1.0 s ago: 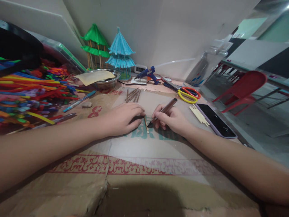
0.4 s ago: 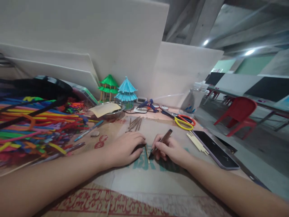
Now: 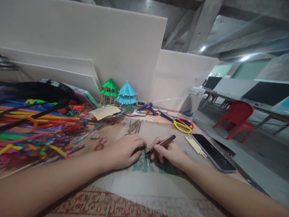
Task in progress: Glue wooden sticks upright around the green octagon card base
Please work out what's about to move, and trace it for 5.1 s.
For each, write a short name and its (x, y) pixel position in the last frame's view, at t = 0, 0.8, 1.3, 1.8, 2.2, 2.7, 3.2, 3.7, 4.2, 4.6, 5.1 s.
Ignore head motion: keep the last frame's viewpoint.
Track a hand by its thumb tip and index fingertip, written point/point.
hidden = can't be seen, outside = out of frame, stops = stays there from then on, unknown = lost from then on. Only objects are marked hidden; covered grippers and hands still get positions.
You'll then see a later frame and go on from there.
right hand: (150, 145)/(151, 150) (149, 149)/(153, 151) (149, 151)/(153, 153) (149, 153)/(153, 154) (149, 145)/(152, 147) (149, 146)/(152, 148) (149, 147)/(152, 149) (149, 147)/(151, 148) (148, 151)/(152, 152) (148, 147)/(151, 148) (147, 155)/(153, 155)

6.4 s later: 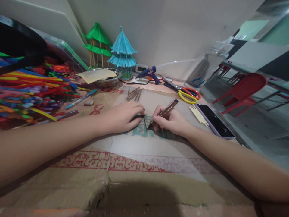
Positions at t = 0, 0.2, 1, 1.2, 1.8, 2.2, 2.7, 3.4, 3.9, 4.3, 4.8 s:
right hand: (149, 119)/(154, 120) (150, 113)/(153, 115) (150, 114)/(153, 115) (150, 119)/(154, 120) (149, 116)/(153, 117) (150, 117)/(153, 119) (149, 120)/(153, 121) (149, 116)/(152, 117) (149, 120)/(154, 121) (149, 124)/(153, 124) (149, 122)/(152, 122)

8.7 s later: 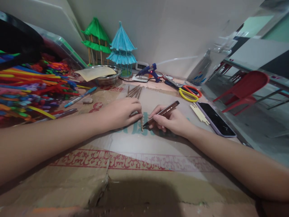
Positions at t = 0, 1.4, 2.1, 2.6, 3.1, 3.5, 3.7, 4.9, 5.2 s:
wooden stick colored brown: (141, 124) (141, 124) (141, 121) (142, 117) (143, 118) (143, 122) stops
left hand: (142, 115)/(138, 116) (143, 116)/(140, 115) (140, 111)/(143, 109) (146, 130)/(148, 106) (146, 129)/(148, 108) (145, 116)/(146, 114) (142, 113)/(146, 115) stops
right hand: (149, 120)/(150, 119) (150, 119)/(150, 120) (150, 115)/(151, 116) (152, 114)/(153, 115) (150, 113)/(152, 114) (151, 109)/(154, 111) (152, 112)/(154, 114) (151, 111)/(154, 113) (152, 108)/(154, 111)

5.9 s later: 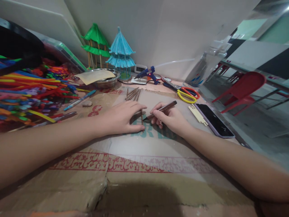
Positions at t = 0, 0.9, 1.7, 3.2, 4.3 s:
brown marker pen: (161, 110) (161, 106) (164, 103) (171, 98) (156, 128)
wooden stick colored brown: (142, 118) (142, 118) (137, 97) stops
left hand: (143, 127)/(146, 110) (143, 127)/(143, 107) (136, 115)/(136, 114) (106, 97)/(107, 97) (140, 97)/(136, 103)
right hand: (149, 112)/(153, 114) (154, 105)/(154, 106) (156, 102)/(155, 102) (166, 94)/(163, 99) (153, 133)/(143, 129)

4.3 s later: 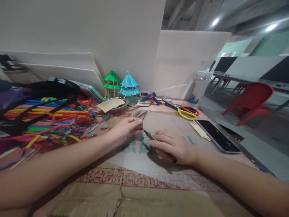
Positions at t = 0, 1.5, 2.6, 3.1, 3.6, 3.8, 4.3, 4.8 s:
brown marker pen: (159, 145) (164, 141) hidden (115, 42) (210, 108) (211, 125) (213, 131) (208, 130)
clear plastic case of colored markers: (90, 93) (90, 93) (87, 92) (70, 50) (154, 126) (154, 134) (153, 136) (153, 137)
left hand: (145, 120)/(142, 124) (146, 134)/(149, 135) unknown
right hand: (157, 150)/(149, 146) (158, 143)/(149, 139) (83, 93)/(90, 87) (95, 52)/(107, 56) (185, 119)/(181, 115) (187, 132)/(186, 125) (192, 135)/(191, 127) (199, 136)/(201, 132)

